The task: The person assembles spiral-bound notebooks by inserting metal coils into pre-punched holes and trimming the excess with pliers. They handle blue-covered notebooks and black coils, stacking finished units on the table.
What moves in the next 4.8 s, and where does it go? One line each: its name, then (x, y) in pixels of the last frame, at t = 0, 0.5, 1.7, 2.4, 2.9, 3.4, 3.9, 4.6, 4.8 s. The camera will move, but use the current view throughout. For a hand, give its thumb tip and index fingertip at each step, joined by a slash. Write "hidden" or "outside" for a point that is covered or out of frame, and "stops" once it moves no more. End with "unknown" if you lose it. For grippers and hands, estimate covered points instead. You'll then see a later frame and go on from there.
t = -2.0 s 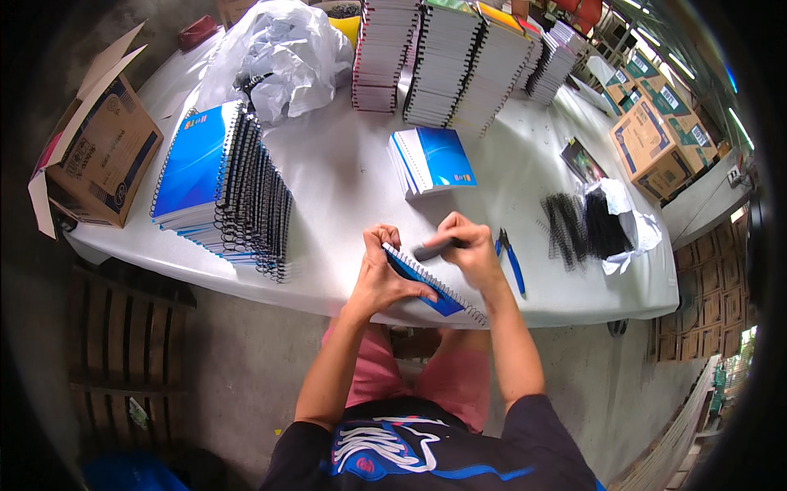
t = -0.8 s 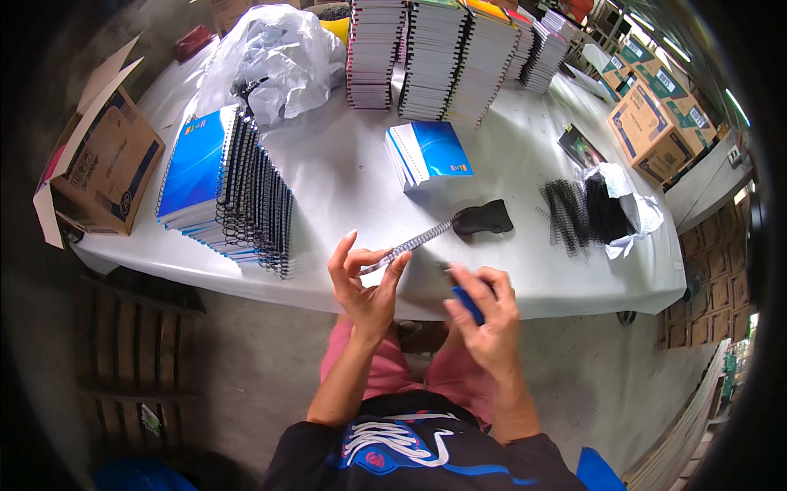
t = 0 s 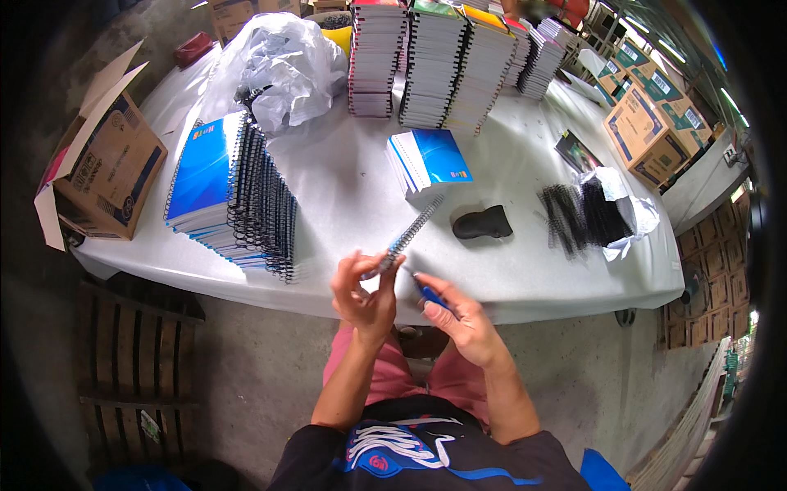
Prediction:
blue spiral notebook: (403, 243) (427, 256) (201, 167) stops
blue-handled pliers: (430, 295) (521, 271) stops
blue spiral notebook: (440, 157) (440, 157) (440, 157) (447, 152) (449, 151) (437, 156) (453, 138) (387, 238) (390, 243)
left hand: (396, 261)/(350, 248) (360, 261)/(324, 239) (161, 284)/(120, 288) (418, 162)/(391, 121) (416, 147)/(410, 115) (408, 144)/(394, 133) (420, 115)/(412, 132) (369, 248)/(378, 220) (377, 251)/(391, 223)
right hand: (433, 304)/(423, 280) (450, 257)/(460, 215) (385, 98)/(406, 77) (450, 164)/(465, 157) (448, 166)/(467, 158) (440, 169)/(458, 163) (454, 153)/(474, 139) (554, 223)/(556, 209) (563, 202)/(562, 187)

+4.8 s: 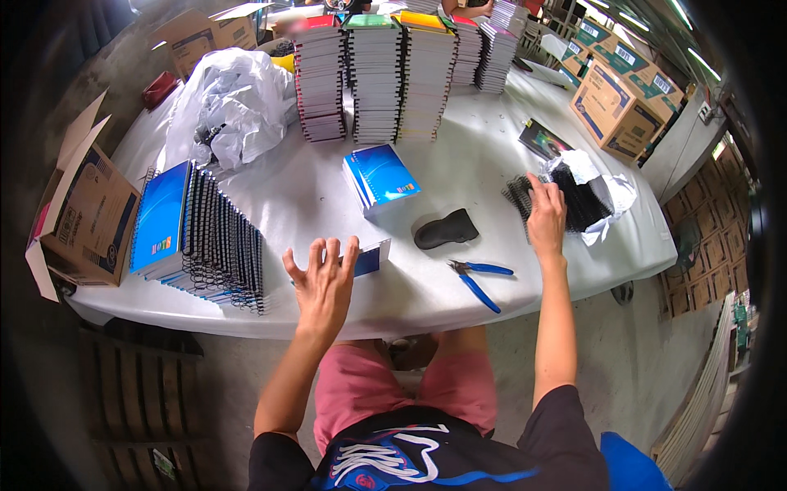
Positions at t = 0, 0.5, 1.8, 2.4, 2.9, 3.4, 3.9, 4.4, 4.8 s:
black rubber sole: (445, 230) (445, 230) (445, 230) (445, 230) (445, 230) (445, 230) (447, 231) (491, 170) (408, 269)
blue spiral notebook: (354, 263) (346, 263) (346, 272) (363, 275) (363, 271) (360, 274) stops
black spiral coil: hidden (503, 230) (415, 259) (440, 258) (426, 267) (423, 270) (431, 274) (428, 277) (439, 289)
left hand: (343, 272)/(350, 244) (400, 258)/(357, 250) (393, 269)/(363, 263) (408, 273)/(386, 264) (411, 269)/(379, 263) (404, 271)/(372, 262) (402, 283)/(363, 270) (398, 287)/(364, 277) (399, 288)/(368, 272)
right hand: (529, 194)/(526, 178) (497, 192)/(498, 178) (417, 264)/(403, 251) (430, 254)/(420, 241) (417, 276)/(408, 256) (400, 260)/(402, 260) (460, 232)/(445, 222) (492, 184)/(484, 164) (417, 267)/(402, 262)

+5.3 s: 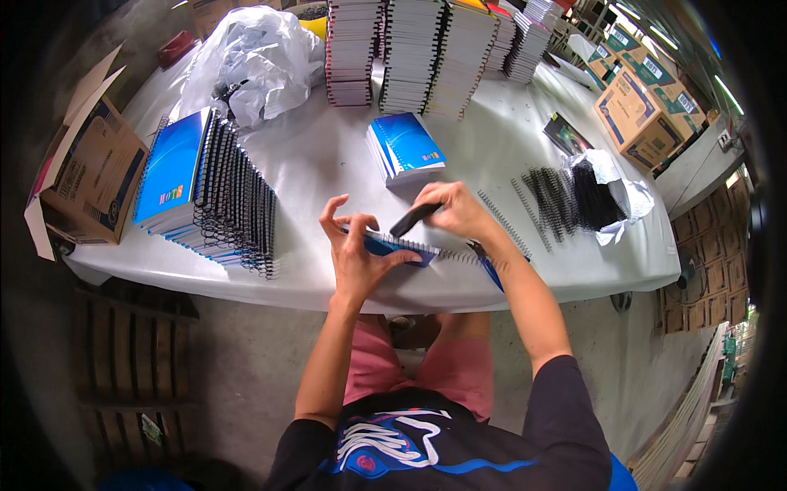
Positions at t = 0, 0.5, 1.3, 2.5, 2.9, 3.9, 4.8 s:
blue-handled pliers: (489, 263) (489, 263) (490, 264) (443, 292) (453, 278) hidden (525, 261)
blue spiral notebook: (389, 245) (393, 254) (393, 249) (395, 226) (389, 225) (268, 70) (186, 146)
black spiral coil: (440, 254) (424, 257) (411, 235) (412, 221) (393, 221) (253, 81) (150, 166)
left hand: (418, 253)/(372, 229) (411, 261)/(349, 222) (369, 231)/(352, 210) (397, 246)/(350, 225) (378, 234)/(326, 214) (149, 231)/(121, 213) (182, 195)/(159, 176)
right hand: (425, 220)/(409, 213) (414, 221)/(399, 209) (481, 286)/(493, 250) (431, 304)/(427, 271) (445, 291)/(444, 258) outside (421, 141)/(443, 129)

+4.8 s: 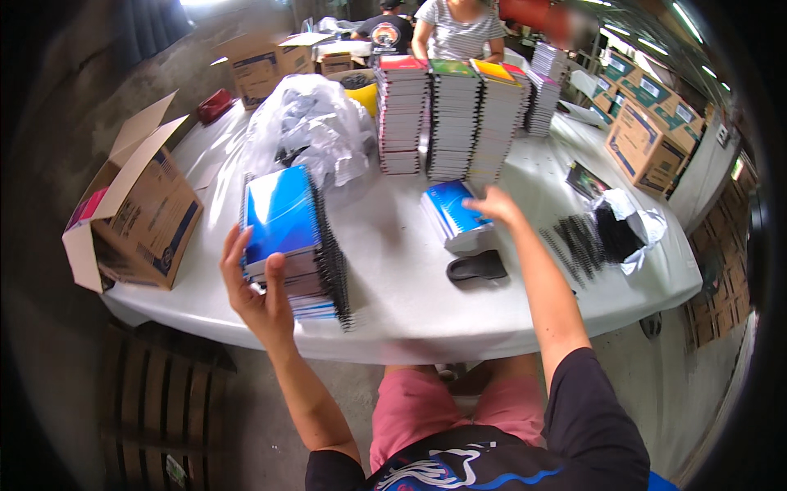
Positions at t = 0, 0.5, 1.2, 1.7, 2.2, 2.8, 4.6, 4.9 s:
blue unbound notebook: (457, 206) (451, 207) (453, 199) (446, 200) (479, 185) (544, 199) (458, 312) (450, 312)
blue notebook cover: hidden hidden hidden hidden (411, 197) (455, 225) (475, 227) (475, 227)
left hand: (279, 251)/(251, 232) (445, 290)/(435, 272) unknown
right hand: (461, 203)/(478, 190) (451, 216)/(468, 202) (455, 198)/(461, 192) (445, 202)/(450, 192) (460, 200)/(468, 184) (529, 219)/(530, 210) (490, 299)/(487, 292) (503, 311)/(502, 298)

